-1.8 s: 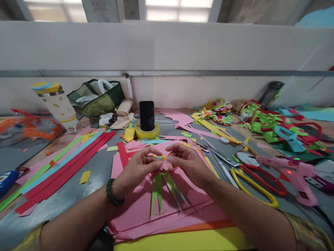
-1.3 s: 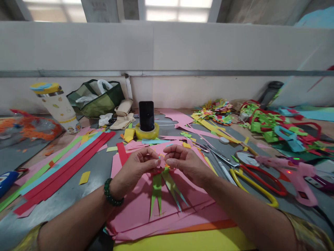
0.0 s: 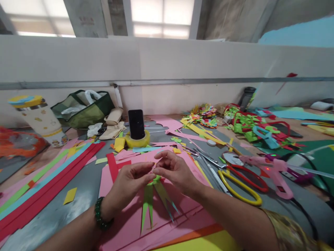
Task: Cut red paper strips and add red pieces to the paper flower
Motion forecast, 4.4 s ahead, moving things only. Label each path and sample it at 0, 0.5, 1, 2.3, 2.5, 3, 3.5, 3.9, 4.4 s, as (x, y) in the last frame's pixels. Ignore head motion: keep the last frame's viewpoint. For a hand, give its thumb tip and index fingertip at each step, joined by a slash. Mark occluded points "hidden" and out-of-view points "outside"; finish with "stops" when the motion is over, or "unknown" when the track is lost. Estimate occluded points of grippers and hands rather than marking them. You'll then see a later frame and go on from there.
small pink paper flower cutout: (153, 168) (153, 168) (151, 168) (153, 170) (155, 167) (183, 172) (183, 181) (187, 180) (187, 180)
left hand: (158, 176)/(161, 166) (152, 166)/(157, 169) (151, 169)/(151, 166) (152, 171)/(151, 179) (152, 170)/(154, 175) (153, 183)/(158, 184) (142, 163)/(145, 163) (141, 161)/(142, 159) (105, 143)/(98, 156)
right hand: (152, 170)/(155, 160) (151, 171)/(155, 160) (153, 170)/(154, 158) (163, 150)/(162, 150) (155, 163)/(156, 153) (184, 174)/(179, 166) (192, 182)/(182, 187) (203, 179)/(190, 177) (225, 175)/(220, 168)

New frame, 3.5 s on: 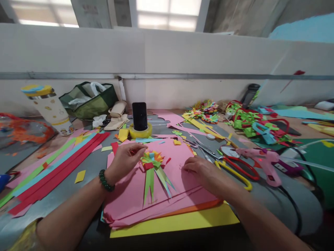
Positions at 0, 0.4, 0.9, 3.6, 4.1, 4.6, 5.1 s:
short red paper strip: (101, 139) (101, 139) hidden (100, 136) (100, 136) (149, 124) (159, 147)
left hand: (147, 149)/(150, 150) (146, 147)/(146, 147) (113, 132)/(106, 143) (102, 140)/(99, 140) (102, 138)/(100, 137) (151, 126)/(154, 130) (162, 143)/(158, 139)
right hand: (191, 169)/(182, 173) (202, 165)/(190, 163) (222, 161)/(219, 156) unknown

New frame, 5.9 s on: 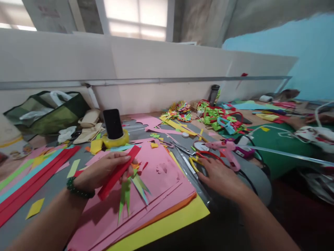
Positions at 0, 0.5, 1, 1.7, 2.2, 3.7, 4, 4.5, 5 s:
scissors with yellow and red handles: (197, 157) (194, 156) (206, 149) (183, 180) (195, 176) (155, 138) (156, 142) (160, 140) (155, 149)
short red paper strip: (120, 172) (106, 161) (112, 169) (120, 178) (93, 175) (77, 174) stops
small red paper piece: hidden hidden hidden hidden (146, 166) (136, 145) (142, 151) (129, 138) (129, 138)
left hand: (133, 158)/(132, 167) (118, 146)/(123, 149) (132, 152)/(135, 158) (141, 158)/(144, 168) (126, 156)/(124, 166) (138, 144)/(137, 149) (145, 148)/(142, 154) (133, 138)/(130, 139) (131, 136)/(131, 138)
right hand: (200, 170)/(198, 160) (201, 162)/(201, 155) (199, 158)/(199, 139) (183, 203)/(173, 171) (188, 185)/(183, 166) (146, 141)/(149, 137) (144, 148)/(148, 142) (154, 147)/(150, 142) (150, 156)/(148, 154)

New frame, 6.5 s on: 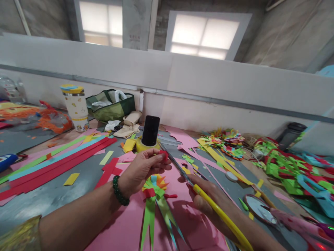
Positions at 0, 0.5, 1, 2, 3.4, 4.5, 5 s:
small red paper piece: (163, 156) (163, 156) (162, 152) (160, 152) (154, 154) stops
left hand: (168, 155)/(165, 157) (168, 153)/(164, 156) (167, 153)/(161, 154) (164, 156)/(161, 155) (156, 157)/(153, 155) (162, 155)/(157, 155) (162, 156)/(157, 157)

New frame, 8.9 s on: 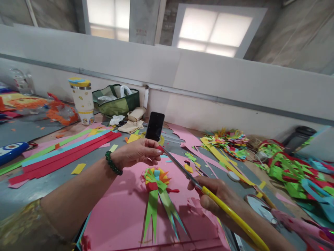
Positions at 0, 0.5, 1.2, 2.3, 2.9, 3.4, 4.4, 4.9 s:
scissors with yellow and red handles: (202, 188) (202, 188) (202, 189) hidden (203, 190) (208, 180) hidden hidden
small red paper piece: (161, 149) (162, 149) (159, 148) (160, 152) (159, 153) (160, 149) (183, 182) (182, 183)
left hand: (165, 153)/(160, 153) (166, 150)/(160, 150) (164, 150)/(159, 149) (163, 153)/(159, 153) (164, 155)/(158, 155) (162, 148)/(161, 148) (186, 180)/(184, 187) (185, 182)/(184, 190)

